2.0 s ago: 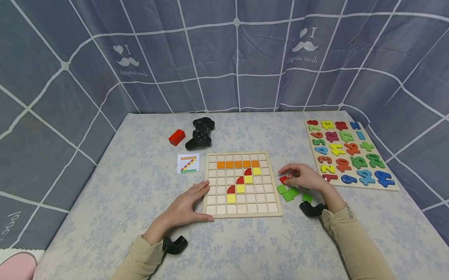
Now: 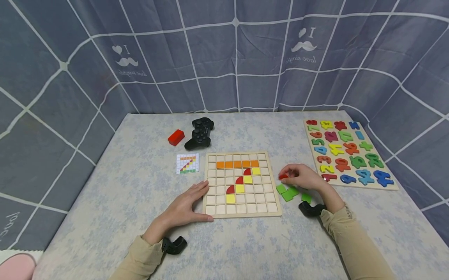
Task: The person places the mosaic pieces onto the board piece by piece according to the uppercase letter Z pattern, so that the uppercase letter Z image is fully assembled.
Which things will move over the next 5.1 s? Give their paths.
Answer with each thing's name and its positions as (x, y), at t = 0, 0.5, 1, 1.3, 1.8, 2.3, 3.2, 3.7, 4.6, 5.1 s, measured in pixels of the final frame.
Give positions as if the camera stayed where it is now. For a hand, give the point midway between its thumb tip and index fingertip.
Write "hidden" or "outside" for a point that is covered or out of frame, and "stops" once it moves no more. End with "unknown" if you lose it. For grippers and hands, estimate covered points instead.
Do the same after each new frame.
red quarter-circle mosaic piece: (283, 177) (269, 176) (231, 190) (221, 198) stops
right hand: (279, 179) (264, 178) (231, 191) (220, 196) (220, 198) (256, 184) (301, 178) (303, 181) stops

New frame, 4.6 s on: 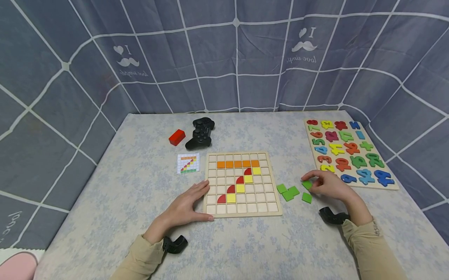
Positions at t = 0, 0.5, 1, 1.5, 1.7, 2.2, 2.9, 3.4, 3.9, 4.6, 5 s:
green square mosaic tile: (307, 184) (305, 183) (304, 183) (289, 183) (271, 189) (226, 204) (221, 209) stops
right hand: (304, 186) (302, 184) (300, 183) (287, 184) (270, 189) (225, 202) (226, 202) (274, 180) (303, 178) (306, 193) (305, 196)

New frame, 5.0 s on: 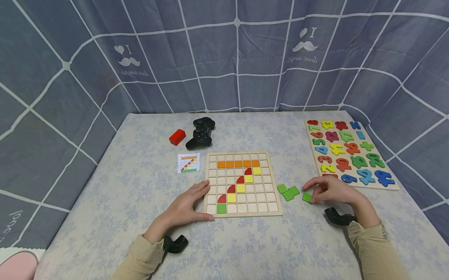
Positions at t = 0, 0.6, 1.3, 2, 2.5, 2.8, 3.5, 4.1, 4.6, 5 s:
green square mosaic tile: (307, 198) (306, 198) (301, 204) (262, 204) (233, 206) stops
right hand: (306, 196) (304, 199) (299, 205) (260, 206) (230, 206) (230, 210) (264, 198) (285, 183) (289, 187) (290, 189)

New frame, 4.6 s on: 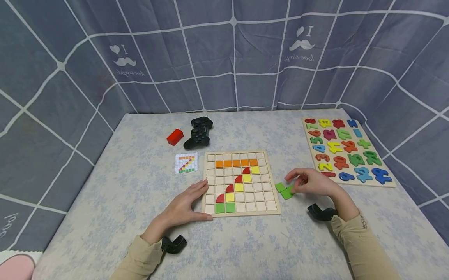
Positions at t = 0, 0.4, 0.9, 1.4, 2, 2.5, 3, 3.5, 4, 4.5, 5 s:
green square mosaic tile: (291, 190) (291, 190) (292, 189) (296, 192) (274, 211) (245, 202) (241, 207) stops
right hand: (287, 186) (288, 188) (288, 190) (293, 195) (273, 211) (244, 202) (238, 208) (254, 205) (270, 194) (276, 188) (280, 189)

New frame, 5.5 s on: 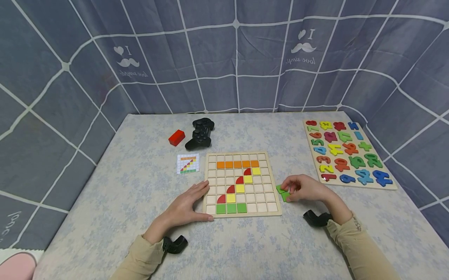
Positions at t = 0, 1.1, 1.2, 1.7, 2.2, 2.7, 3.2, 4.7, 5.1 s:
green square mosaic tile: (286, 196) (285, 206) (281, 209) (255, 204) (252, 208) stops
right hand: (282, 195) (287, 207) (282, 209) (255, 202) (251, 208) (264, 205) (275, 190) (280, 189) (284, 192)

